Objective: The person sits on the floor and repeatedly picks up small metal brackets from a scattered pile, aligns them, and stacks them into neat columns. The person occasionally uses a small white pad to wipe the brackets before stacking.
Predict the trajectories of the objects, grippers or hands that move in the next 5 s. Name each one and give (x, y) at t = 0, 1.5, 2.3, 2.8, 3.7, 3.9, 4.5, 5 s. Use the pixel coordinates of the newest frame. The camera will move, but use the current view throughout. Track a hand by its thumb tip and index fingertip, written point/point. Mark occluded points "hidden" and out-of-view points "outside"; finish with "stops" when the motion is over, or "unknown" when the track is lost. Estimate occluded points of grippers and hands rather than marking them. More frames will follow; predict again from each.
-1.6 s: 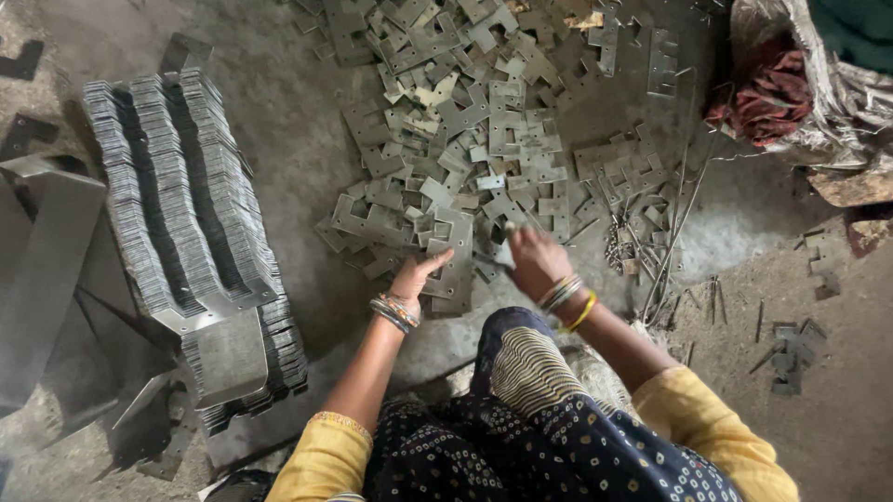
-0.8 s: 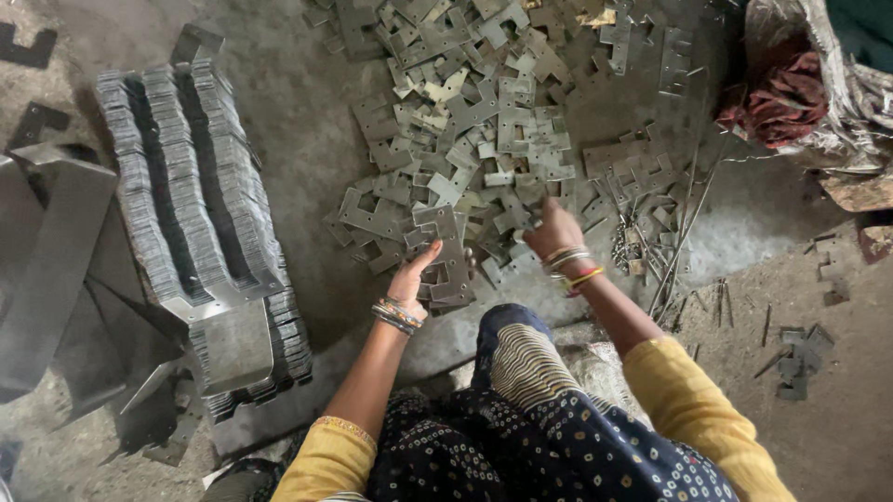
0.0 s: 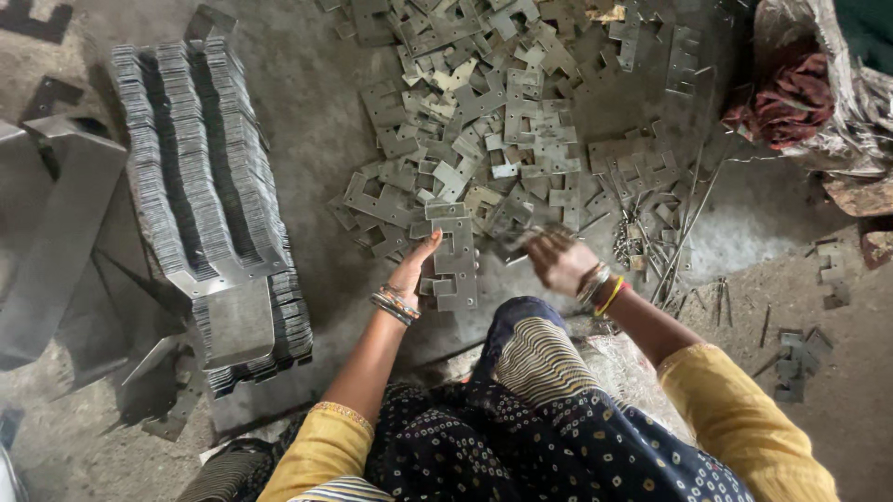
bunch of notched metal brackets: (451, 257) (466, 255) (461, 214) (459, 226) (462, 220) (462, 218) (453, 228) (451, 226)
left hand: (434, 240)/(443, 234) (452, 240)/(462, 237) (435, 200)/(446, 197) (445, 213)/(451, 206) (447, 206)/(459, 204) (446, 203)/(453, 207) (438, 206)/(452, 205) (428, 209)/(436, 206)
right hand: (535, 252)/(522, 235) (556, 215)/(556, 195) (512, 161)/(526, 130) (562, 94)/(586, 81) (541, 143)/(573, 116) (544, 149)/(575, 116) (537, 139)/(547, 101) (550, 170)/(548, 151)

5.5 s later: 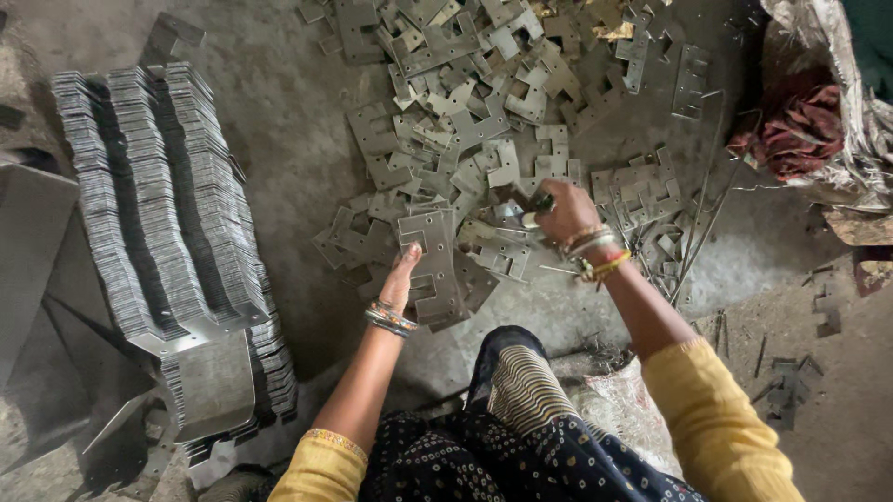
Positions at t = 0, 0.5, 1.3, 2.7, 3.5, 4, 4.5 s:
bunch of notched metal brackets: (437, 268) (432, 269) (438, 274) (414, 300) (263, 331) (196, 357) (220, 319)
left hand: (416, 246)/(425, 240) (415, 259)/(427, 256) (406, 264)/(420, 257) (396, 268)/(423, 254) (215, 381)/(223, 274) (188, 391)/(73, 325) (199, 343)/(106, 280)
right hand: (536, 214)/(538, 195) (507, 174)/(529, 150) (637, 201)/(633, 162) (441, 299)/(428, 264) (269, 354)/(284, 293) (259, 366)/(245, 320) (229, 344)/(264, 258)

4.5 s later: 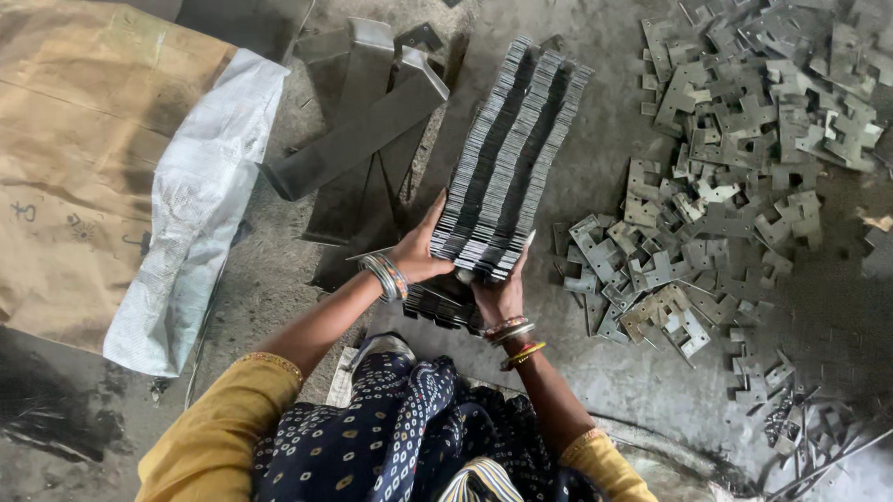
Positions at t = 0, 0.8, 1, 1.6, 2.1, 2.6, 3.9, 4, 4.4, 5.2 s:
bunch of notched metal brackets: hidden hidden hidden hidden (580, 293) (583, 317) (573, 303) (575, 301) (597, 308) (600, 306)
brass-tinted notched bracket: (652, 310) (652, 310) (652, 310) hidden hidden hidden (579, 296) (578, 297) hidden hidden
left hand: (454, 261)/(439, 185) (560, 256)/(563, 218) (580, 316)/(586, 287) (587, 307)/(608, 279) (597, 295)/(586, 278) (600, 301)/(596, 296) (573, 279)/(584, 285) (572, 282)/(581, 280) (581, 272)/(601, 290) (598, 273)/(613, 282)
right hand: (464, 275)/(526, 235) (736, 313)/(736, 279) (766, 333)/(758, 306) (692, 349)/(687, 328) (697, 362)/(692, 338) (653, 339)/(642, 310) (638, 319)/(626, 307) (647, 325)/(639, 315) (671, 302)/(685, 270) (723, 291)/(731, 274)

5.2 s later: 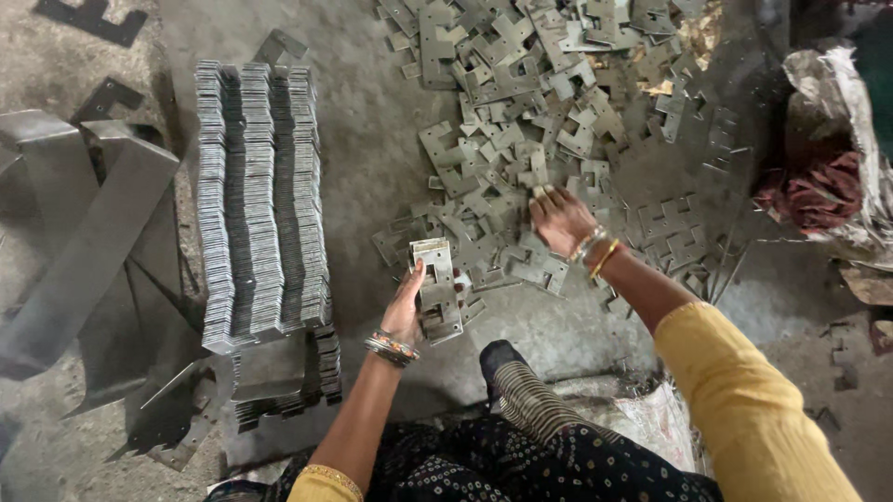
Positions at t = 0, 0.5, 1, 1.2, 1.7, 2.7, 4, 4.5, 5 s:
bunch of notched metal brackets: (437, 290) (447, 281) (418, 290) (413, 279) (406, 289) (395, 284) (388, 297) (404, 304) (396, 303)
grey notched metal bracket: (446, 158) (446, 158) (448, 159) (461, 221) hidden hidden hidden hidden hidden
left hand: (417, 263)/(440, 259) (418, 260)/(435, 259) (399, 288)/(400, 269) (388, 265)/(410, 257) (382, 264)/(397, 264) (357, 268)/(381, 259) (376, 284)/(386, 275) (377, 283)/(398, 276) (359, 280)/(393, 273)
right hand: (537, 212)/(535, 195) (495, 201)/(492, 180) (445, 167)/(448, 158) (457, 205)/(456, 186) (489, 218)/(470, 205) (441, 237)/(395, 219) (474, 268)/(480, 235) (449, 276)/(451, 245) (448, 259)/(444, 230)

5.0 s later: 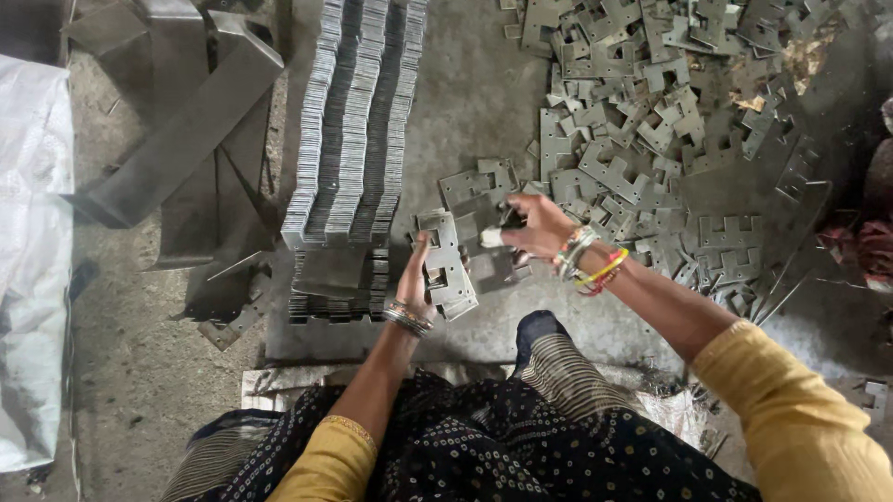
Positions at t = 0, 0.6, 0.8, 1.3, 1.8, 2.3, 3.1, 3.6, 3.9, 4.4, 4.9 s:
bunch of notched metal brackets: (446, 265) (447, 262) (454, 257) (476, 256) (477, 261) (466, 269) (459, 271) (462, 268) (466, 265) (471, 272) (493, 281)
left hand: (419, 235)/(447, 237) (412, 231)/(450, 235) (408, 236)/(427, 238) (447, 220)/(485, 227) (449, 233)/(455, 229) (444, 241)/(453, 236) (430, 250)/(442, 241) (443, 246)/(458, 239) (446, 239)/(471, 242) (442, 234)/(474, 243) (484, 263)/(505, 269)
right hand: (507, 234)/(508, 205) (514, 222)/(507, 202) (526, 215)/(524, 192) (594, 209)/(590, 183) (594, 206)/(582, 192) (531, 172)/(560, 150) (579, 144)/(594, 123) (564, 190)/(576, 170) (548, 189)/(572, 161) (529, 245)/(518, 232) (607, 236)/(636, 218)

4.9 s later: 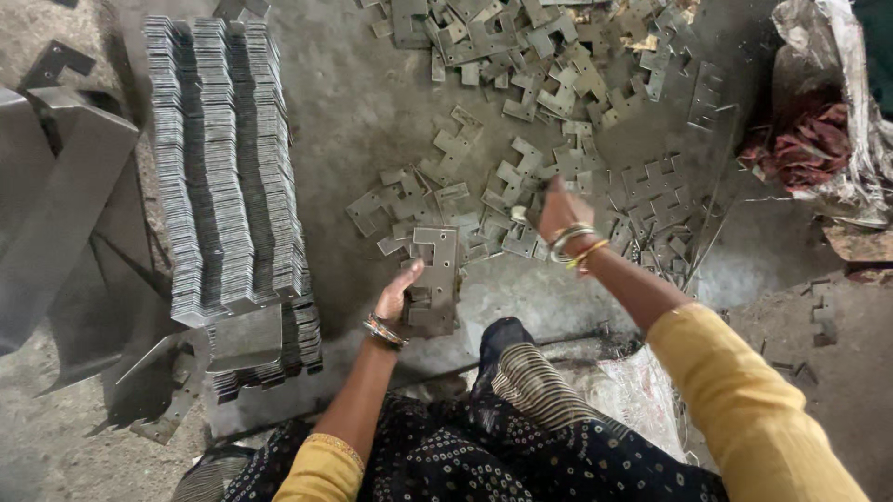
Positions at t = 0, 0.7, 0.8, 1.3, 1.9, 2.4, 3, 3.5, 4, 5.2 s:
bunch of notched metal brackets: (431, 280) (429, 283) (427, 284) (427, 281) (424, 281) (432, 273) (423, 277) (427, 276) (435, 280) (452, 275)
left hand: (417, 264)/(441, 265) (410, 266)/(441, 269) (410, 270)/(437, 269) (397, 260)/(419, 255) (389, 258)/(438, 259) (416, 265)/(435, 261) (390, 265)/(422, 262) (399, 262)/(429, 260) (417, 271)/(437, 271) (426, 256)/(456, 263)
right hand: (536, 207)/(560, 184) (520, 193)/(500, 163) (523, 190)/(498, 166) (524, 236)/(526, 221) (527, 247)/(522, 210) (504, 239)/(508, 215) (528, 219)/(527, 174) (506, 246)/(496, 226) (615, 206)/(613, 180) (554, 249)/(540, 232)

